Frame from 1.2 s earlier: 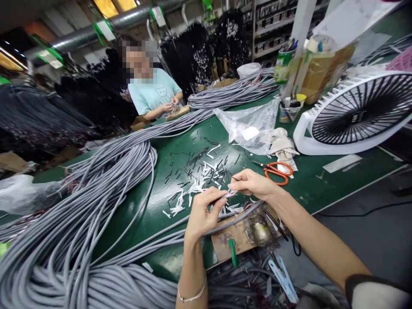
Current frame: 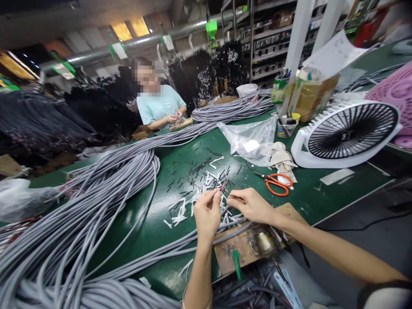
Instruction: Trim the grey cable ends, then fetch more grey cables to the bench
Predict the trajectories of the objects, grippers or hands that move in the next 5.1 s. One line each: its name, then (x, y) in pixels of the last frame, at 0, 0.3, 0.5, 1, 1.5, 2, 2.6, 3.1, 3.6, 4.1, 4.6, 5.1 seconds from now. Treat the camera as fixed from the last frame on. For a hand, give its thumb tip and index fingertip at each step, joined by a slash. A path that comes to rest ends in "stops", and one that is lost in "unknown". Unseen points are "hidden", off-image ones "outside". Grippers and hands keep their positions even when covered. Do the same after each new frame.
orange-handled scissors: (275, 182) (268, 181) (267, 181) (226, 193) (227, 181) (222, 189) (231, 198) (229, 203) (263, 185) (271, 184) stops
grey cable: (219, 192) (219, 193) (214, 193) (205, 193) (214, 192) (210, 189) (203, 199) (206, 199) (220, 190) (219, 209) hidden hidden
grey cable: (154, 187) (154, 187) (154, 187) (154, 187) (154, 187) (154, 187) (154, 187) (154, 187) (154, 187) (155, 203) (208, 188) (212, 191)
left hand: (220, 192)/(221, 189) (224, 193)/(223, 185) (218, 192)/(218, 191) (209, 193)/(212, 201) (219, 195)/(216, 193) (214, 190)/(215, 185) (211, 197)/(205, 195) (212, 198)/(211, 199) (221, 189)/(222, 189) (158, 207)/(151, 205) (218, 184)/(219, 179) (216, 192)/(220, 189)
right hand: (226, 200)/(233, 207) (269, 186)/(264, 184) (272, 182)/(269, 178) (227, 194)/(226, 186) (216, 191)/(223, 183) (212, 192)/(220, 188) (218, 196)/(229, 193) (225, 200)/(230, 202) (259, 185)/(262, 184) (251, 190)/(248, 193) (254, 180)/(248, 180) (215, 180)/(219, 185)

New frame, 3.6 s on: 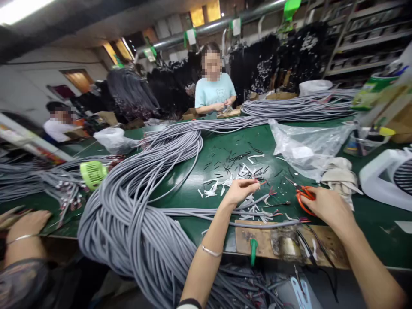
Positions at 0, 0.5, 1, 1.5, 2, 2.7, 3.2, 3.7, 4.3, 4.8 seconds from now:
orange-handled scissors: (304, 197) (314, 198) stops
grey cable: (254, 184) (247, 200) hidden hidden hidden hidden hidden hidden hidden hidden
grey cable: (194, 161) (194, 174) (246, 176) (251, 180) (246, 175) (246, 180) (251, 178) stops
left hand: (258, 182)/(257, 183) (197, 178)/(192, 174) (257, 176)/(259, 172) (254, 182)/(258, 181) (248, 177)/(249, 171) (251, 181)/(252, 179) (252, 179)/(251, 177) (250, 179)/(252, 180) stops
right hand: (298, 195)/(302, 194) (287, 195)/(282, 197) (296, 187)/(289, 184) (259, 171)/(259, 178) (257, 180)/(254, 189) (249, 202)/(248, 208) (259, 180)/(258, 189) (257, 188)/(253, 193) (259, 179)/(258, 184) (257, 182)/(257, 178)

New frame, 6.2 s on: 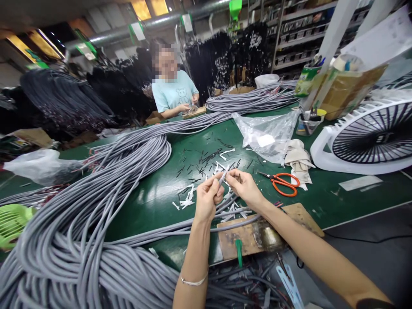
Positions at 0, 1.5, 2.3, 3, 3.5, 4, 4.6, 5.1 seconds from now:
grey cable: (221, 178) (221, 175) (226, 177) (222, 176) (238, 182) (224, 179) (233, 178) (244, 196)
left hand: (219, 179)/(224, 174) (220, 177)/(223, 171) (226, 180)/(228, 172) (222, 179)/(224, 170) (236, 186)/(237, 178) (224, 180)/(226, 175) (234, 183)/(233, 174) (242, 192)/(245, 188)
right hand: (225, 175)/(226, 182) (227, 180)/(229, 192) (235, 174)/(237, 188) (228, 181)/(234, 195) (262, 156)/(260, 170) (230, 182)/(231, 193) (238, 175)/(241, 188) (293, 149)/(273, 154)

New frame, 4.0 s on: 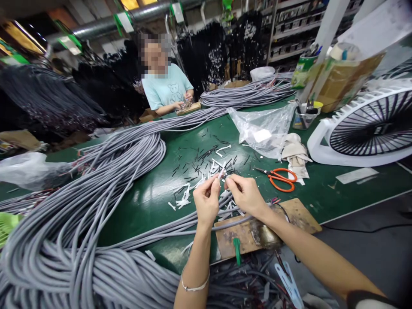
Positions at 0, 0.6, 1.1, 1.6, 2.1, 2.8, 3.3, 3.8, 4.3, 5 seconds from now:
orange-handled scissors: (278, 178) (278, 178) (278, 178) (278, 178) (278, 178) (278, 178) (276, 177) (251, 172) (248, 167) (245, 196)
grey cable: (220, 178) (228, 177) (241, 194) (237, 194) (228, 187) (238, 192) (233, 184) (232, 188) (234, 192) (228, 196)
left hand: (219, 179)/(222, 174) (230, 181)/(229, 172) (238, 190)/(242, 186) (238, 199)/(241, 198) (227, 190)/(231, 183) (236, 197)/(241, 194) (231, 192)/(228, 179) (232, 194)/(226, 181) (227, 196)/(238, 188) (221, 200)/(229, 204)
right hand: (226, 180)/(227, 192) (234, 173)/(237, 186) (290, 144)/(269, 150) (242, 183)/(242, 186) (231, 186)/(234, 184) (242, 178)/(249, 187) (283, 180)/(277, 177) (236, 181)/(242, 173) (238, 171)/(242, 168) (232, 194)/(248, 196)

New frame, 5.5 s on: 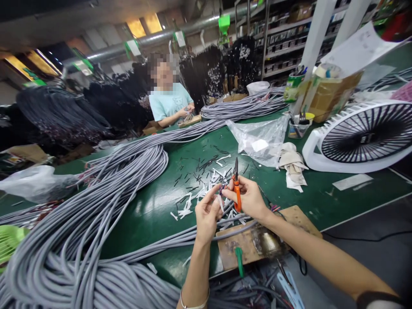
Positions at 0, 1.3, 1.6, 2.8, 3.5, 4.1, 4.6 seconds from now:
orange-handled scissors: (237, 189) (233, 196) (234, 205) (270, 180) stops
grey cable: (220, 191) (204, 197) (211, 201) (226, 202) hidden hidden hidden
bunch of grey cables: (178, 239) (178, 239) (178, 239) (178, 239) (207, 227) (136, 177) (156, 188)
left hand: (220, 200)/(219, 185) (208, 200)/(203, 203) (213, 205)/(215, 213) (228, 201)/(225, 203) (196, 239)/(186, 235) (147, 192)/(128, 190) (196, 231)/(181, 225)
right hand: (221, 193)/(230, 190) (222, 201)/(230, 197) (225, 205)/(230, 203) (226, 205)/(231, 209) (232, 203)/(234, 204) (257, 188)/(252, 181) (241, 210)/(235, 212)

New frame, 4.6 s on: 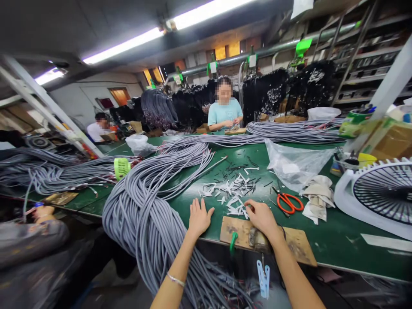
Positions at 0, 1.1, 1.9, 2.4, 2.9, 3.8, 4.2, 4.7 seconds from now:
clear plastic bag: (295, 165) (295, 165) (295, 165) (295, 165) (295, 165) (284, 162) (256, 165) (256, 165)
pile of white and black scraps: (234, 189) (234, 189) (235, 187) (231, 186) (230, 192) (242, 194) (236, 199) (238, 190)
left hand: (210, 209)/(202, 200) (213, 167)/(203, 165) (222, 151)/(216, 149) (233, 156)/(236, 155) (233, 167)/(235, 176) (240, 202)/(231, 178) (229, 212)/(231, 182) (233, 193)/(239, 185)
right hand: (249, 208)/(244, 208) (249, 171)/(250, 163) (253, 149)/(262, 145) (234, 157)/(233, 154) (233, 180)/(231, 174) (265, 154)/(265, 156) (243, 218)/(240, 192) (236, 197)/(236, 187)

